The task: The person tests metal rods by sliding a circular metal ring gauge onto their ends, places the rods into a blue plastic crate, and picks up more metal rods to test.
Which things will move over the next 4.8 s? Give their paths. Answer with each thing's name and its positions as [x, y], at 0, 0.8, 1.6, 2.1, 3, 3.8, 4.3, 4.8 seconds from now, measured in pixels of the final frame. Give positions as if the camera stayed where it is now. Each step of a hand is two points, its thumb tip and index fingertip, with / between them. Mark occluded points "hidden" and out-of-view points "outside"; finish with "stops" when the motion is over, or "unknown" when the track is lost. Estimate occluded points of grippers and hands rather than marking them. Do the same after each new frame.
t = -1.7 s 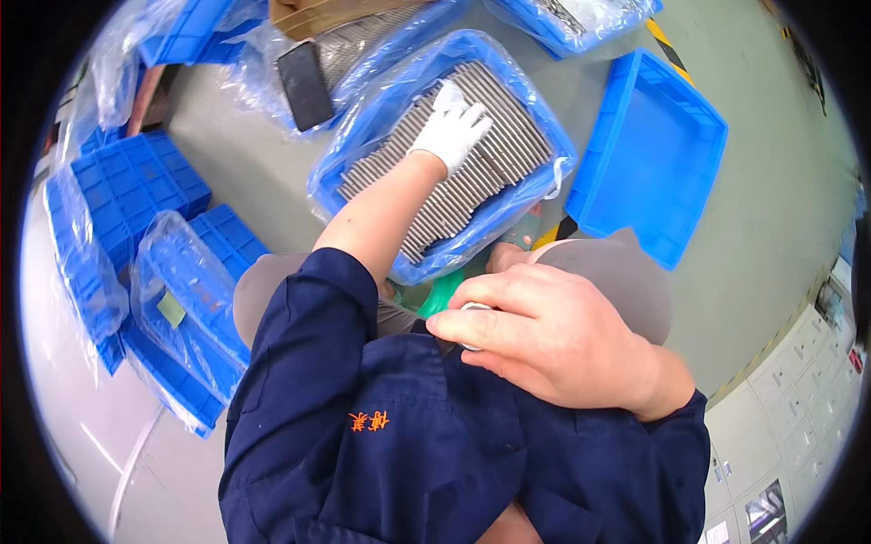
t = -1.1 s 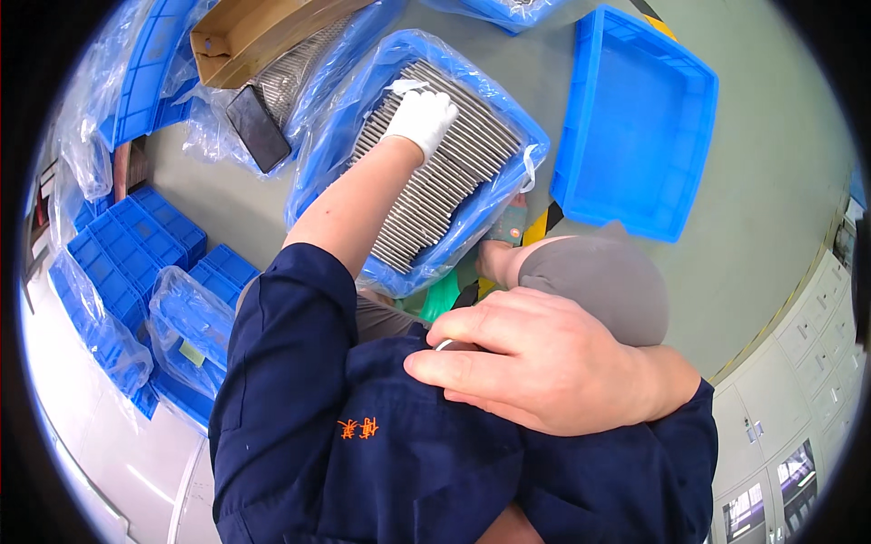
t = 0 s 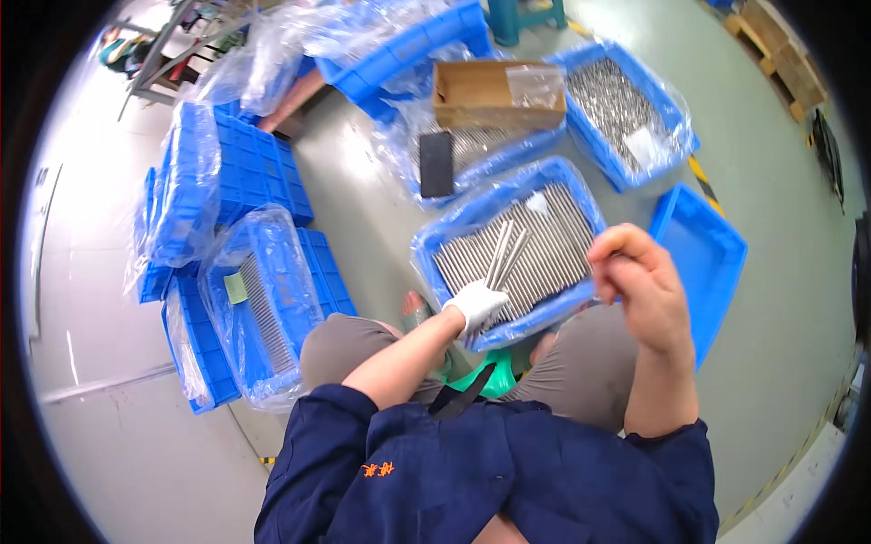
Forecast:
bunch of metal rods: [498, 276] [468, 338] [438, 214] [457, 241] [404, 216] [473, 308] [459, 284] [417, 198]
left hand: [507, 293]/[500, 301] [482, 395]/[487, 392] [447, 262]/[452, 248] [452, 303]/[472, 291] [418, 250]/[427, 268] [476, 352]/[503, 339] [455, 348]/[480, 349] [414, 255]/[424, 257]
right hand: [617, 264]/[604, 266] [664, 293]/[652, 285] [468, 195]/[457, 184] [483, 186]/[465, 174] [454, 253]/[434, 244] [450, 244]/[448, 262] [445, 249]/[448, 265] [493, 226]/[466, 211]

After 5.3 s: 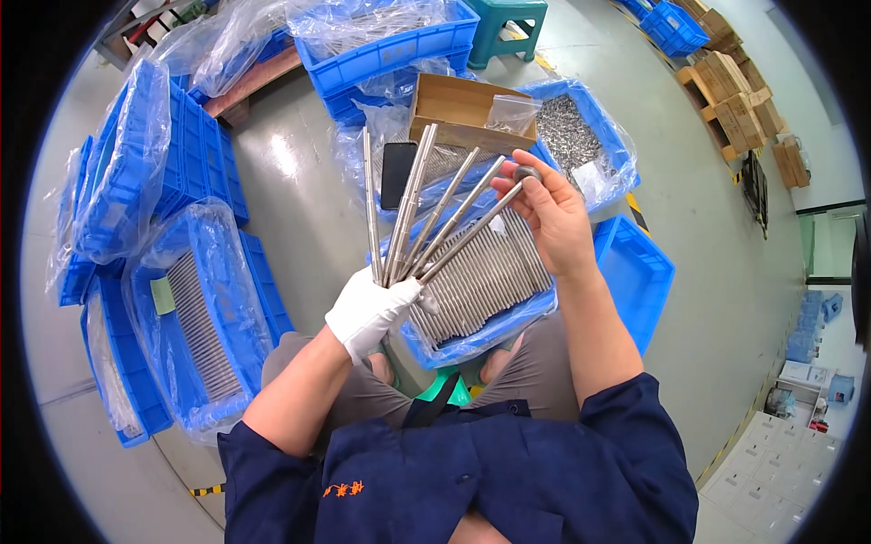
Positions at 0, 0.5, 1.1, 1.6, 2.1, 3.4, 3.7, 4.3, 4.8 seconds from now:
bunch of metal rods: [421, 222] [419, 225] [418, 221] [417, 220] [417, 223] [404, 226] [426, 251] [443, 272] [439, 263]
metal ring gauge: [527, 177] [522, 182] [537, 171] [525, 196] [520, 184] [452, 236] [554, 172] [521, 209] [525, 202]
left hand: [421, 284]/[422, 291] [421, 286]/[428, 287] [405, 272]/[406, 273] [404, 271]/[404, 268] [408, 273]/[408, 269] [397, 267]/[396, 271] [406, 279]/[404, 298] [422, 308]/[413, 322] [422, 306]/[416, 316]
right hand: [531, 178]/[516, 154] [515, 185]/[508, 162] [545, 174]/[530, 151] [524, 202]/[509, 183] [524, 189]/[509, 171] [454, 251]/[441, 223] [546, 181]/[531, 162] [522, 224]/[503, 194] [524, 216]/[513, 184]

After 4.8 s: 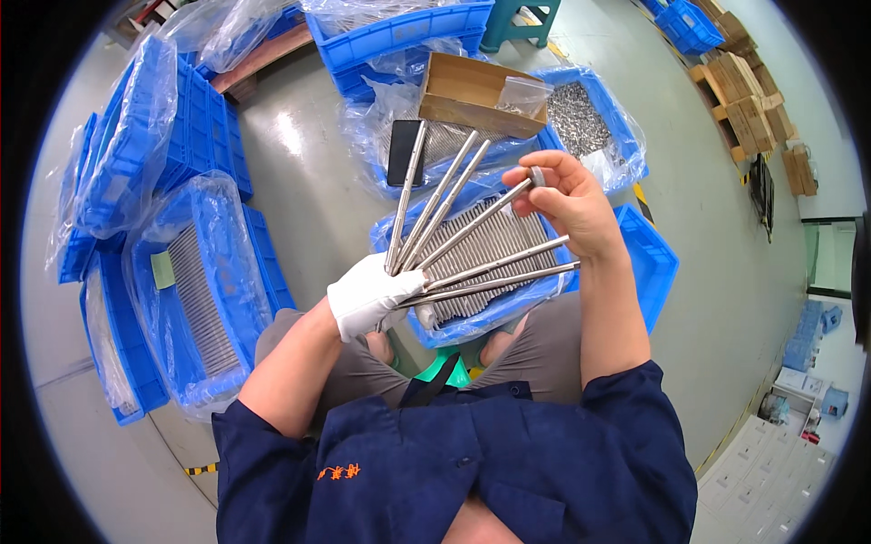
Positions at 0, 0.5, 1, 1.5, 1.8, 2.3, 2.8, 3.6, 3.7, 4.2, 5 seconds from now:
bunch of metal rods: [446, 237] [449, 238] [433, 230] [460, 242] [461, 247] [455, 244] [457, 239] [444, 239] [443, 237] [434, 236] [432, 244]
metal ring gauge: [536, 178] [536, 184] [520, 183] [531, 165] [534, 180] [478, 219] [538, 161] [517, 179] [516, 182] [508, 187] [515, 206]
left hand: [428, 279]/[420, 290] [431, 277]/[423, 287] [415, 256]/[416, 279] [427, 281]/[421, 305] [430, 287]/[428, 310] [432, 278]/[427, 310] [426, 274]/[424, 282] [415, 268]/[407, 260] [409, 269]/[404, 262] [404, 263]/[397, 253] [396, 269]/[390, 258]
right hand: [535, 191]/[525, 160] [530, 201]/[514, 173] [522, 205]/[504, 175] [537, 170]/[518, 152] [536, 193]/[521, 168] [476, 236]/[460, 207] [542, 164]/[527, 150] [515, 186]/[505, 168] [514, 190]/[503, 170] [504, 196]/[495, 175] [512, 231]/[504, 192]

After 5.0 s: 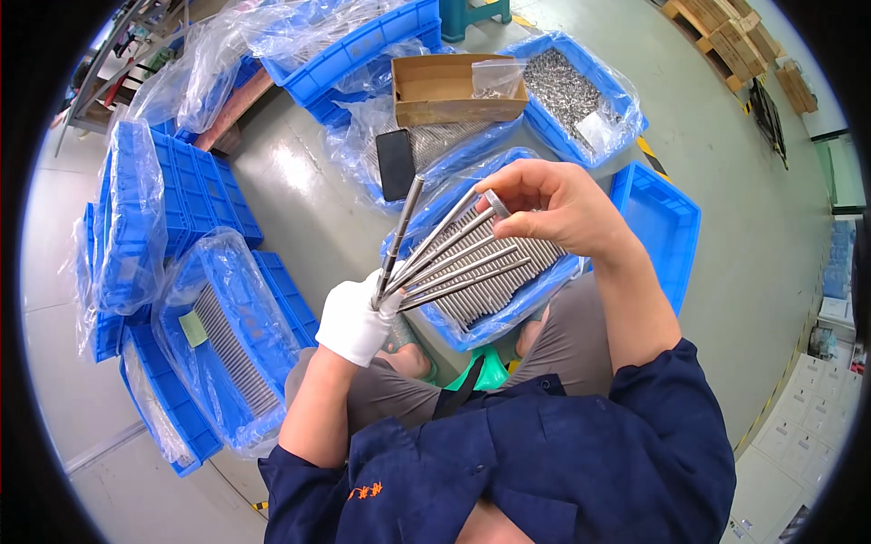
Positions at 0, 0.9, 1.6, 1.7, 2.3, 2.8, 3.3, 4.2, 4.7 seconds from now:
bunch of metal rods: [431, 257] [428, 248] [431, 250] [437, 249] [441, 247] [446, 250] stops
metal ring gauge: [497, 205] [485, 186] [487, 191] [497, 194] [500, 195] stops
left hand: [401, 290]/[394, 280] [402, 280]/[394, 265] [400, 281]/[393, 266] [403, 281]/[395, 264] [406, 284]/[402, 266] [408, 289]/[408, 273] [413, 290]/[413, 270] [417, 293]/[418, 270] [418, 293]/[418, 276]
right hand: [500, 232]/[482, 193] [483, 204]/[469, 177] [487, 213]/[472, 184] [493, 216]/[480, 183] [500, 216]/[482, 186] [504, 220]/[486, 184] [503, 212]/[486, 177] [504, 220]/[493, 182] [504, 217]/[493, 173]

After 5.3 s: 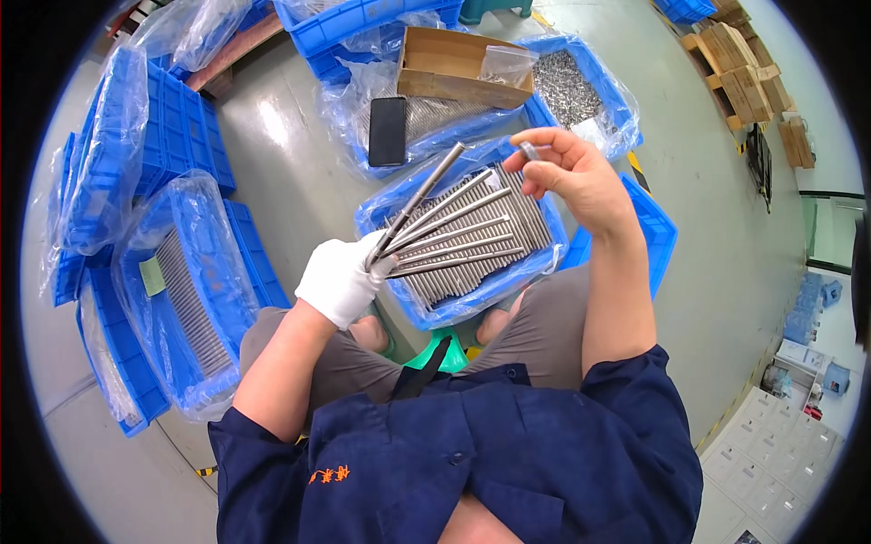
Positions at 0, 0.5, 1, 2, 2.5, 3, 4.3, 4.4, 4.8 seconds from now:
bunch of metal rods: [435, 228] [428, 222] [421, 218] [484, 299] [481, 321] [483, 325] [529, 403] [531, 402] [525, 395]
metal ring gauge: [529, 152] [501, 171] [485, 160] [513, 160] [523, 192] [522, 194] [518, 363] [507, 375] [519, 343]
left hand: [393, 260]/[393, 242] [388, 256]/[385, 241] [387, 249]/[378, 239] [445, 329]/[436, 335] [446, 351]/[441, 351] [441, 354]/[446, 358] [480, 443]/[490, 435] [486, 447]/[498, 438] [495, 446]/[507, 438]
right hand: [526, 168]/[513, 143] [495, 188]/[485, 160] [484, 172]/[473, 148] [519, 171]/[490, 142] [530, 220]/[499, 177] [535, 221]/[497, 175] [548, 384]/[500, 338] [537, 403]/[491, 356] [546, 356]/[507, 319]

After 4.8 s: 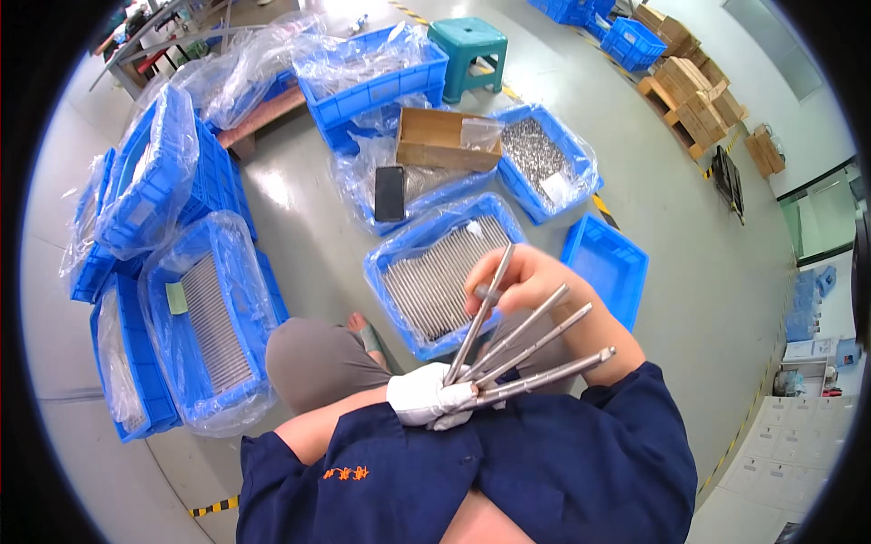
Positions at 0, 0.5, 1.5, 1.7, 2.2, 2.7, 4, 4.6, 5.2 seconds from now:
bunch of metal rods: [504, 354] [410, 271] [444, 292] [449, 288] [451, 284] [497, 245] [488, 215] [494, 197] [455, 197]
left hand: [481, 392]/[496, 405] [425, 323]/[441, 331] [399, 255]/[437, 269] [398, 255]/[441, 262] [391, 248]/[445, 264] [301, 289]/[295, 257] [297, 251]/[319, 275] [389, 190]/[425, 193] [449, 245]/[454, 267]
right hand: [507, 298]/[478, 280] [516, 233]/[513, 209] [440, 322]/[445, 329] [450, 317]/[452, 326] [445, 313]/[451, 319] [476, 248]/[480, 260] [483, 189]/[481, 209] [471, 181]/[471, 188] [423, 217]/[420, 223]

